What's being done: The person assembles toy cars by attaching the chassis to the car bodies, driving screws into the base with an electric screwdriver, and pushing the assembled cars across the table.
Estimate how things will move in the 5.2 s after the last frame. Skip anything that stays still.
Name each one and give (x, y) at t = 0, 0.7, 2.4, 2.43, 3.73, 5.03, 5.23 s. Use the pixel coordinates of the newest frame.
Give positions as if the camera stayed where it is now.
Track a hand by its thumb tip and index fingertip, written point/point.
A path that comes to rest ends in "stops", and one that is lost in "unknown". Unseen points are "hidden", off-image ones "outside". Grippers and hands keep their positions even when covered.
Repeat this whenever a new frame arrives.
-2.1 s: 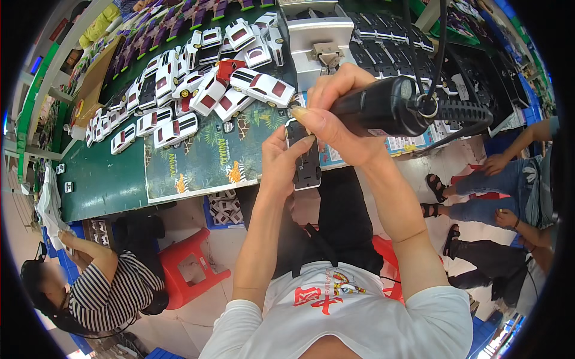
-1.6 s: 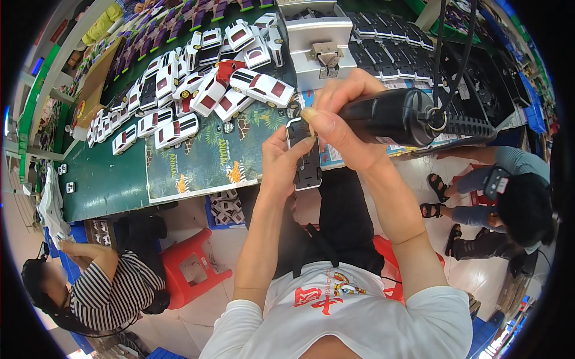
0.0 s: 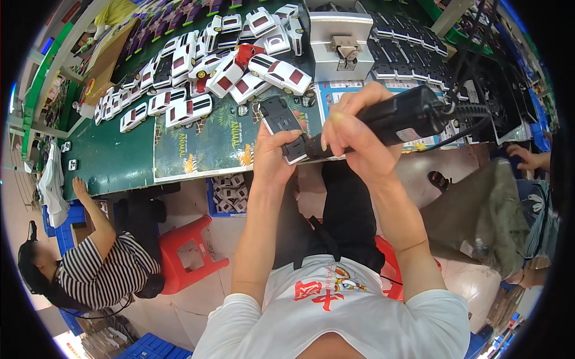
black electric screwdriver: (382, 123) (375, 129) (474, 187) (474, 187) (433, 39) (406, 81) (406, 88)
white toy car with black chassis: hidden hidden hidden hidden (319, 132) (325, 141) (325, 142)
left hand: (299, 134)/(285, 108) (292, 130)/(287, 113) (445, 94)/(433, 87) (450, 101)/(436, 93) (318, 114)/(317, 111) (334, 123)/(333, 114) (335, 126)/(335, 115)
right hand: (336, 122)/(348, 120) (309, 149)/(330, 138) (444, 204)/(448, 188) (441, 204)/(445, 187) (407, 11)/(410, 18) (364, 66)/(373, 69) (342, 81)/(361, 82)

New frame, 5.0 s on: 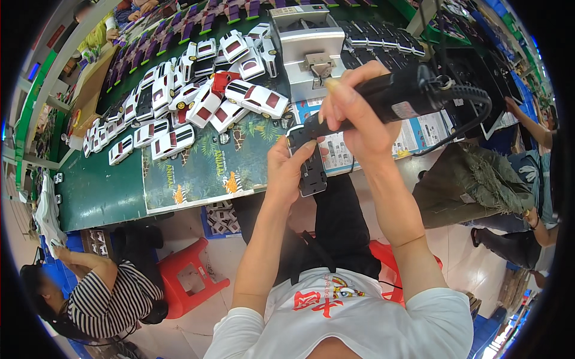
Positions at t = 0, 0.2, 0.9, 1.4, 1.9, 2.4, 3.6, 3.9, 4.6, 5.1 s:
black electric screwdriver: (377, 101) (378, 106) (384, 112) (380, 38) (357, 51) (363, 146) (361, 159) (400, 160) (424, 167) (471, 196)
white toy car with black chassis: (307, 162) (306, 161) (307, 164) (281, 157) (267, 156) (254, 165) (226, 181) (178, 188) (83, 194) hidden
left hand: (314, 143)/(312, 133) (315, 145)/(314, 134) (315, 144)/(313, 136) (286, 153)/(275, 131) (282, 153)/(270, 131) (285, 156)/(269, 127) (264, 145)/(271, 129) (204, 185)/(212, 154) (354, 124)/(358, 103) (452, 122)/(432, 111)
right hand: (333, 91)/(343, 92) (313, 109)/(332, 106) (332, 111)/(348, 108) (346, 18)/(351, 24) (322, 38)/(329, 50) (327, 146)/(336, 142) (343, 175)/(336, 154) (414, 164)/(403, 148) (378, 192)/(391, 183) (448, 217)/(446, 202)

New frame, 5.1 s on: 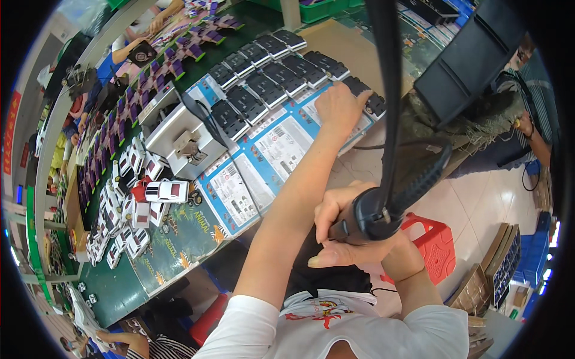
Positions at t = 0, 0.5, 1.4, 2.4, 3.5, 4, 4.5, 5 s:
black electric screwdriver: (367, 217) (387, 211) (144, 130) (173, 206) (167, 128) (167, 147) (188, 234) (190, 237)
white toy car with black chassis: (364, 97) (292, 153) (157, 256) (151, 265) (160, 254) (159, 255) (159, 257) (153, 259)
left hand: (370, 96)/(344, 98) (313, 129)/(304, 119) (206, 209)/(208, 203) (212, 212)/(211, 203) (207, 223)/(197, 207) (204, 224)/(193, 209) (205, 221)/(194, 207) (191, 217)/(193, 209)
right hand: (314, 268)/(326, 241) (349, 243)/(355, 220) (121, 145)/(138, 141) (152, 230)/(163, 218) (137, 129)/(150, 129) (143, 157)/(154, 156) (170, 247)/(179, 240) (169, 263)/(179, 251)

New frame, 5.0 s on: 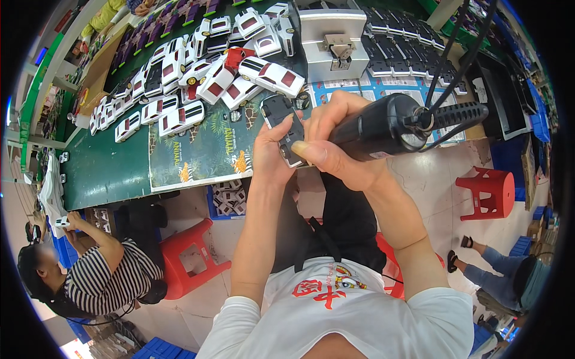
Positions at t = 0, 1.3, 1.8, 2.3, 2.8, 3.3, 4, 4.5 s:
black electric screwdriver: (377, 128) (449, 116) (499, 153) (517, 164) (512, 168) (481, 145) (423, 97) (418, 82)
white toy car with black chassis: (286, 130) (85, 156) (85, 156) hidden hidden hidden hidden hidden
white toy car with black chassis: hidden hidden (430, 65) (430, 65) (429, 64) (325, 119) (317, 147) (314, 144)
left hand: (288, 117)/(293, 110) (194, 155)/(190, 132) (425, 60)/(416, 45) (427, 75)/(406, 31) (432, 66)/(418, 40) (302, 86)/(320, 83) (323, 136)/(322, 118) (316, 131)/(312, 116)
right hand: (300, 149)/(325, 140) (428, 103)/(432, 105) (471, 144)/(474, 145) (487, 167)/(488, 158) (483, 168)/(485, 162) (477, 132)/(472, 131) (397, 104)/(414, 81) (312, 183)/(343, 143)

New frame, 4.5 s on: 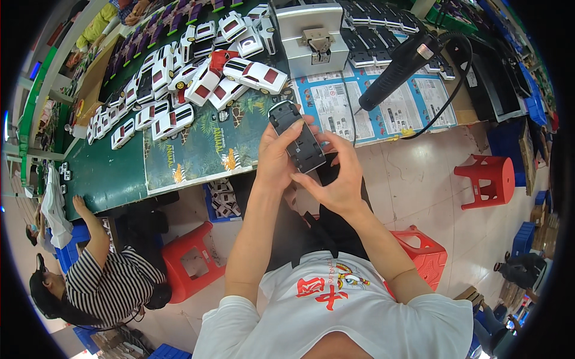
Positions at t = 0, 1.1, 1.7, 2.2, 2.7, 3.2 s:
left hand: (299, 125)/(296, 111) (284, 127)/(279, 112) (298, 121)/(298, 115) (289, 115)/(297, 115) (287, 114)/(299, 116) (292, 115)/(297, 110)
right hand: (300, 176)/(327, 135) (316, 161)/(323, 139) (330, 152)/(329, 141) (323, 151)/(325, 139) (313, 158)/(325, 145) (322, 151)/(327, 143)

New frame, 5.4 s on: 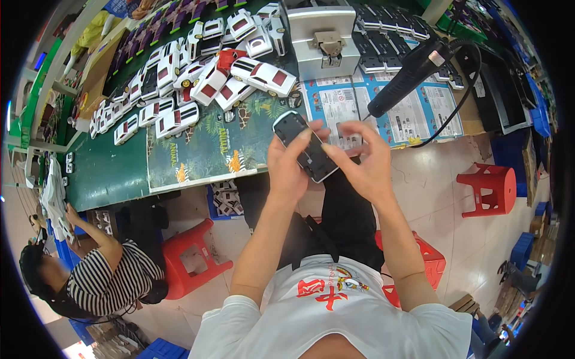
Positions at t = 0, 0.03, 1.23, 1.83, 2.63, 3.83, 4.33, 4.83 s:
black electric screwdriver: (408, 76) (408, 76) (409, 75) (424, 56) outside (379, 77) (384, 89) (412, 85)
white toy car with black chassis: (305, 146) (306, 146) (305, 144) (311, 147) (310, 140) (316, 146) (316, 145) (292, 135)
left hand: (307, 137)/(305, 122) (305, 135)/(304, 121) (308, 128)/(310, 119) (313, 128)/(317, 123) (314, 121)/(317, 119) (324, 126)/(325, 116) (324, 124)/(324, 116) (304, 138)/(292, 110)
right hand: (321, 150)/(338, 124) (324, 154)/(336, 134) (415, 63)/(421, 49) (427, 34)/(415, 29) outside (327, 95)/(342, 91) (341, 97)/(353, 94) (389, 69)/(394, 78)

